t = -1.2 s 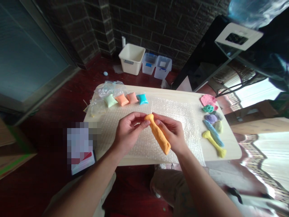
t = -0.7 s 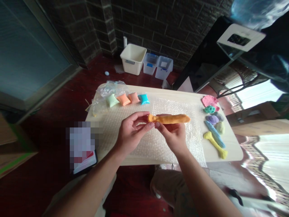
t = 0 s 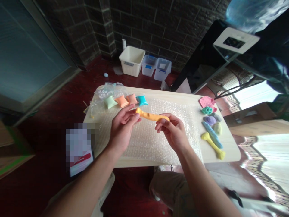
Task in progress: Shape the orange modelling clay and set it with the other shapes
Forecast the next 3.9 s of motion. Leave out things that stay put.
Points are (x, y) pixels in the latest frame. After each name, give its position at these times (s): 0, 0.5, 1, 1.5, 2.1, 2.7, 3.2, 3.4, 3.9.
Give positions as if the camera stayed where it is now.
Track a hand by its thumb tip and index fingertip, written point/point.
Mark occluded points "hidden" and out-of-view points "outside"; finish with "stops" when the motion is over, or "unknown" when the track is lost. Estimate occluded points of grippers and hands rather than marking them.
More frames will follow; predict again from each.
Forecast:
orange modelling clay: (153, 116) (145, 114) (148, 119) (149, 121) (156, 136) (156, 139) (156, 140) (156, 140) (158, 138)
left hand: (140, 114)/(136, 106) (149, 119)/(149, 120) (149, 122)/(147, 114) (153, 124)/(152, 121) (157, 139)/(158, 141) (157, 142)/(156, 145) (159, 144)/(158, 147) (158, 144)/(159, 146) (159, 143)/(158, 142)
right hand: (160, 118)/(159, 118) (147, 126)/(146, 127) (165, 117)/(167, 113) (149, 126)/(148, 123) (162, 125)/(146, 119) (164, 126)/(144, 119) (164, 126)/(142, 121) (161, 127)/(141, 121) (175, 117)/(148, 119)

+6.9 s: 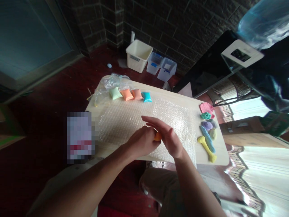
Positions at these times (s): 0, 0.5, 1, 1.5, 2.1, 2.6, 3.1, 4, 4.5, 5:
orange modelling clay: (157, 137) (158, 137) (158, 136) (158, 136) (158, 139) (156, 143) (149, 123) (154, 123) (156, 126) (154, 127)
left hand: (158, 140)/(158, 142) (159, 136)/(161, 135) (161, 141)/(161, 138) (163, 144)/(157, 146) (173, 134)/(167, 149) (169, 143)/(162, 141) (150, 106)/(151, 118) (161, 117)/(158, 118) (162, 117)/(158, 121) (161, 117)/(159, 119)
right hand: (171, 128)/(146, 119) (148, 141)/(134, 123) (148, 127)/(141, 120) (168, 117)/(148, 118) (170, 113)/(150, 119) (169, 115)/(146, 122) (155, 120)/(153, 121) (153, 123)/(145, 131) stops

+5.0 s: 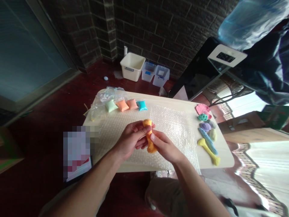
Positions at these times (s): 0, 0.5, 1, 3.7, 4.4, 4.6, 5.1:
left hand: (154, 127)/(154, 127) (153, 126)/(154, 131) (154, 126)/(159, 130) (158, 143)/(158, 142) (164, 147)/(160, 150) (164, 147)/(162, 147) (172, 146)/(171, 143)
right hand: (149, 134)/(140, 142) (147, 135)/(139, 145) (154, 128)/(142, 146) (144, 161)/(133, 132) (151, 153)/(135, 130) (146, 156)/(131, 132) (142, 162)/(130, 132)

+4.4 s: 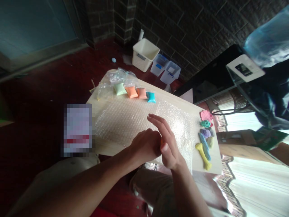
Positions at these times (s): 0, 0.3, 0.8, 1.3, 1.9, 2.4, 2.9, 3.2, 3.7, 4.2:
orange modelling clay: hidden hidden hidden (160, 137) (156, 128) (156, 127) (154, 130) (154, 129) (157, 132) (155, 132)
left hand: (167, 143)/(162, 145) (167, 143)/(164, 142) (175, 144)/(174, 140) (160, 140)/(157, 145) (165, 119)/(163, 120) (170, 122)/(165, 122) (171, 134)/(156, 139) (169, 135)/(162, 139) (167, 136)/(157, 140) (167, 118)/(163, 124)
right hand: (166, 146)/(149, 119) (161, 149)/(143, 121) (156, 153)/(144, 120) (187, 130)/(161, 118) (169, 120)/(157, 118) (168, 118)/(154, 128) (174, 117)/(156, 120) (172, 116)/(156, 121) (173, 117)/(157, 121) (169, 117)/(156, 126)

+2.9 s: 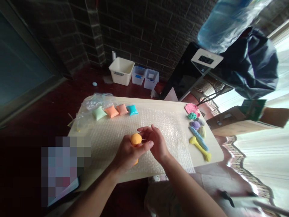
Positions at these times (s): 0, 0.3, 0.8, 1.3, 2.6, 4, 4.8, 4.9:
orange modelling clay: (136, 143) (138, 142) (142, 144) (137, 145) (140, 145) (135, 151) (144, 143) (144, 143)
left hand: (152, 141)/(141, 151) (153, 143)/(148, 149) (152, 144)/(144, 152) (143, 128)/(144, 134) (149, 135)/(149, 145) (149, 144)/(141, 150) (153, 145)/(152, 144) (153, 145)/(152, 142)
right hand: (153, 123)/(139, 132) (151, 123)/(138, 133) (152, 124)/(139, 132) (148, 125)/(140, 137) (148, 131)/(142, 127) (142, 136)/(136, 131) (151, 126)/(147, 124) (151, 126)/(147, 124)

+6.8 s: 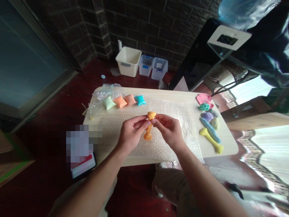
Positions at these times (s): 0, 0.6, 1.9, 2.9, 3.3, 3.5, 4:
orange modelling clay: (149, 126) (159, 135) (177, 136) (182, 139) (181, 139) (183, 139) (181, 138)
left hand: (154, 121)/(151, 116) (168, 128)/(159, 119) (185, 130)/(178, 121) (188, 129)/(179, 122) (189, 129)/(181, 122) (192, 131)/(182, 123) (188, 129)/(180, 121)
right hand: (152, 121)/(150, 118) (164, 128)/(159, 123) (184, 132)/(176, 127) (188, 128)/(179, 125) (187, 131)/(179, 126) (188, 130)/(179, 126) (188, 131)/(181, 127)

